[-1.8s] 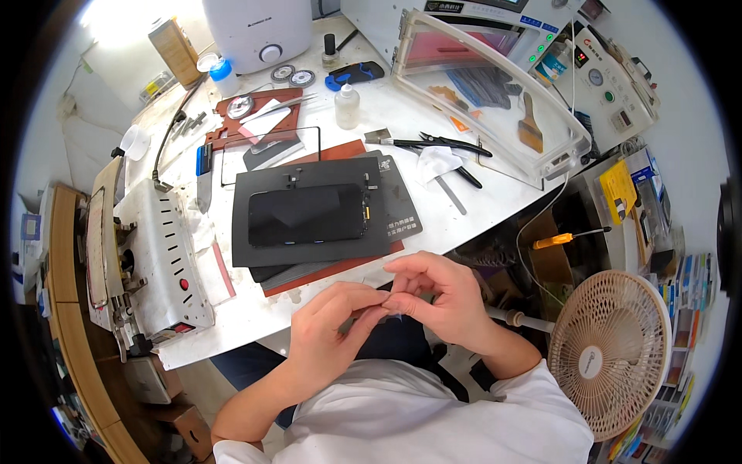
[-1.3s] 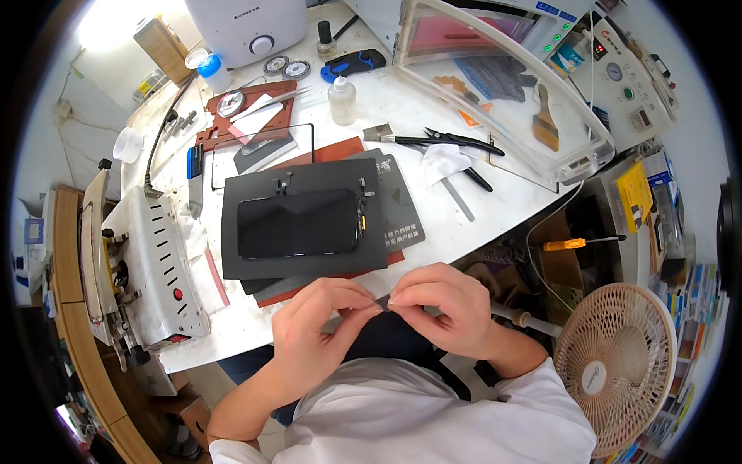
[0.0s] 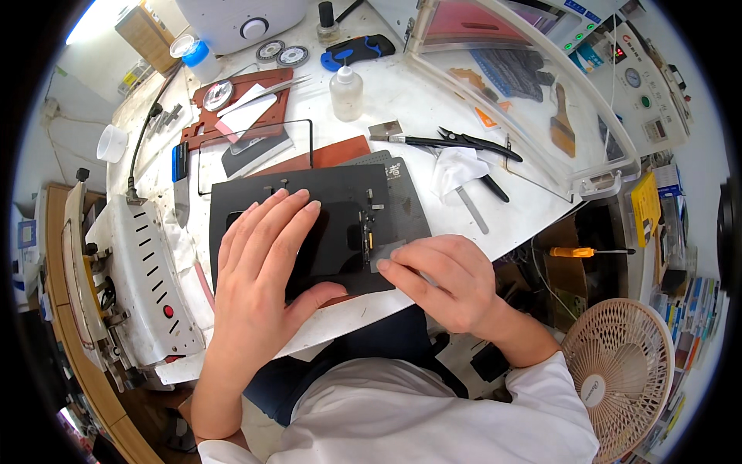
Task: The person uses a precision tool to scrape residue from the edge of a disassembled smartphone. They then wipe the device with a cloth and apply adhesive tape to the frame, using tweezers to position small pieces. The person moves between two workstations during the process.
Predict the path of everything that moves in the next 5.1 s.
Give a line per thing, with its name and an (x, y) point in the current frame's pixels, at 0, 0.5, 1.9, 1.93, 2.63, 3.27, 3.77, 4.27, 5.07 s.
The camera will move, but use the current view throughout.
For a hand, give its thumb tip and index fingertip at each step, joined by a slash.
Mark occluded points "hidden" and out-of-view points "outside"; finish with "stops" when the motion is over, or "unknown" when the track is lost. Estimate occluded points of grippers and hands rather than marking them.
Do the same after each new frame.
thin translucent pry card: (386, 254) (387, 233) (387, 223) (387, 222) (387, 216) (387, 211) (388, 208) stops
left hand: (337, 289)/(315, 208) (327, 288)/(328, 199) (322, 283)/(342, 203) (322, 283)/(342, 203) (318, 282)/(344, 196) (317, 281)/(344, 192) stops
right hand: (403, 278)/(394, 264) (407, 261)/(394, 244) (407, 258)/(398, 237) (407, 258)/(398, 236) (400, 241)/(396, 229) (404, 238)/(396, 224) (407, 237)/(396, 219) (408, 228)/(402, 214) (413, 225)/(410, 215)

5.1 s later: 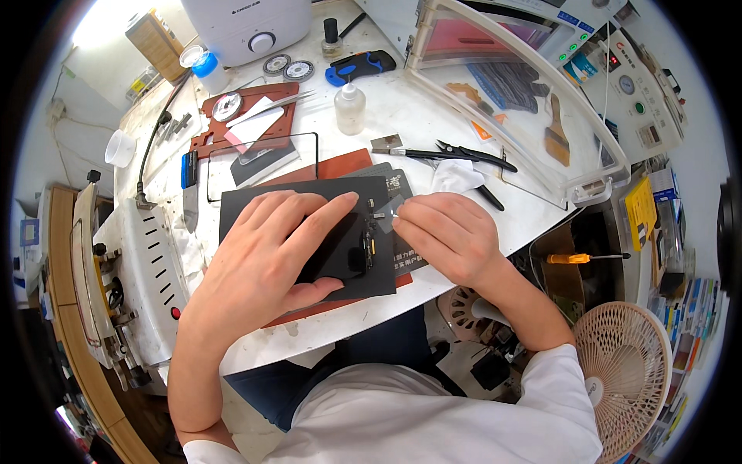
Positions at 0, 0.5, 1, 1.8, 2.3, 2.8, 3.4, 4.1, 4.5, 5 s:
black phone screen assembly with flex cables: (325, 245) (325, 244) (325, 245) (324, 245) (327, 247) (291, 224) (287, 370) (251, 426) (241, 437) (218, 461)
thin translucent pry card: (388, 213) (386, 216) (384, 218) (382, 222) (387, 221) (403, 203) hidden hidden hidden hidden
right hand: (412, 233)/(409, 223) (408, 234)/(407, 226) (408, 237)/(405, 229) (408, 240)/(406, 234) (413, 240)/(411, 231) (426, 215)/(423, 209) (377, 277)/(360, 264) (289, 435)/(274, 419) (263, 438)/(247, 417) (224, 456)/(212, 445)

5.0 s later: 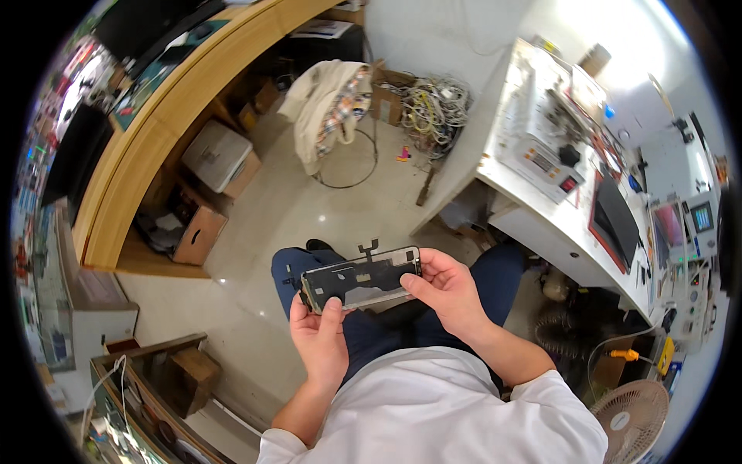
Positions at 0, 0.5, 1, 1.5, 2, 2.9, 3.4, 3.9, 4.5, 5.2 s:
black phone screen assembly with flex cables: (362, 281) (280, 335) (286, 381) (251, 349) (226, 380) (193, 368) (201, 424) (196, 463) outside outside
left hand: (335, 298)/(322, 283) (276, 359)/(261, 356) (291, 407)/(293, 411) (223, 385)/(256, 362) (230, 406)/(234, 389) (198, 371)/(199, 372) (207, 431)/(204, 418) outside outside outside
right hand: (405, 280)/(399, 257) (307, 314)/(297, 291) (289, 360)/(276, 357) (241, 319)/(241, 330) (209, 354)/(214, 363) (394, 316)/(407, 313) (266, 289)/(270, 282) (182, 461)/(181, 459) outside outside

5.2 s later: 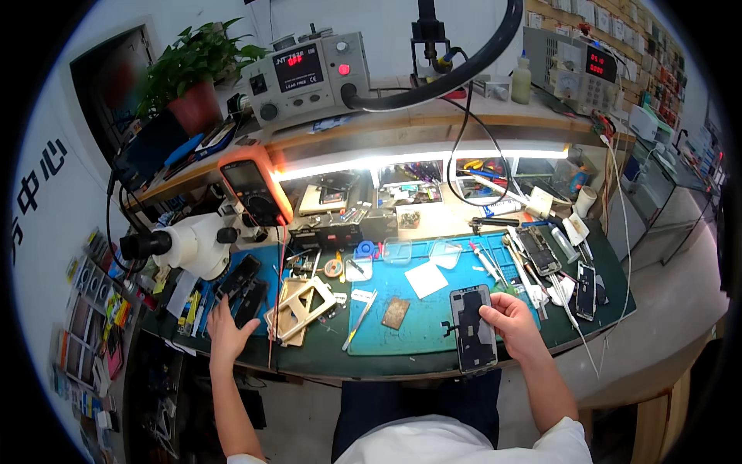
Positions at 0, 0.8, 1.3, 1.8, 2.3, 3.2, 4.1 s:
black phone screen assembly with flex cables: (473, 328) (458, 335) (462, 330) (457, 330) (456, 329) (469, 319) (446, 319)
left hand: (253, 321)/(228, 294) (310, 254)/(319, 271) (313, 122)/(280, 85) (307, 118)/(277, 82) (308, 113)/(288, 73) (385, 311)/(393, 280) (423, 367)/(425, 341)
right hand: (482, 308)/(478, 303) (461, 311)/(457, 297) (464, 305)/(461, 289) (463, 307)/(460, 288) (462, 308)/(459, 289) (482, 299)/(480, 286) (468, 302)/(466, 289)

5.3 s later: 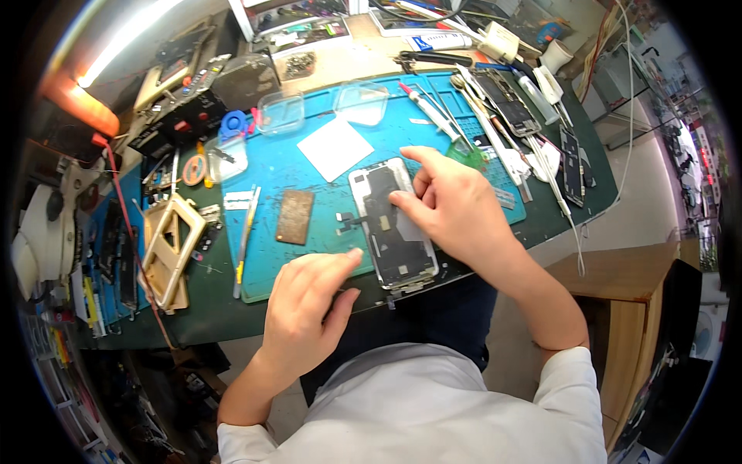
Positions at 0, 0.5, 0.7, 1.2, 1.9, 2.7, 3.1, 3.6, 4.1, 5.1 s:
left hand: (345, 289)/(356, 253) (378, 317)/(375, 281) (387, 321)/(376, 282) (387, 307)/(386, 301) (387, 297)/(388, 268) (395, 303)/(385, 271) (395, 304)/(385, 270) (391, 304)/(381, 264) (386, 298)/(381, 264) (404, 341)/(413, 324)
right hand: (399, 195)/(405, 154) (418, 297)/(429, 274) (419, 293)/(431, 276) (426, 292)/(425, 284) (417, 287)/(428, 272) (419, 318)/(414, 280) (418, 315)/(414, 280) (423, 310)/(419, 272) (463, 260)/(450, 238) (463, 268)/(467, 251)

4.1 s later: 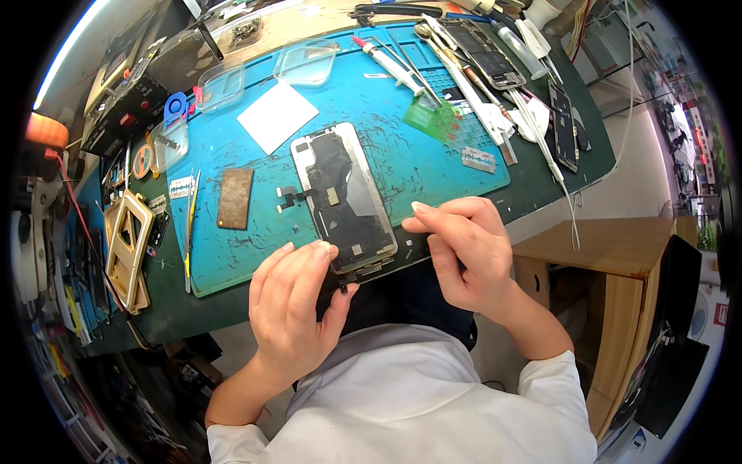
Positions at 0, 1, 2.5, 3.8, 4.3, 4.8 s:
white adhesive tape roll: hidden (407, 215) (415, 227) (393, 331) (393, 320) (388, 327)
crumpled white cloth: (530, 117) (530, 117) (530, 117) (530, 117) (519, 112) (534, 78)
left hand: (346, 283)/(328, 246) (377, 326)/(388, 305) (380, 224)/(383, 212) (371, 348)/(376, 329) (376, 334)/(382, 317) (384, 335)/(376, 318)
right hand: (435, 235)/(414, 210) (443, 240)/(445, 222) (459, 203)/(462, 191) (561, 161)/(564, 144) (530, 97)/(528, 84) (552, 53)/(548, 56)

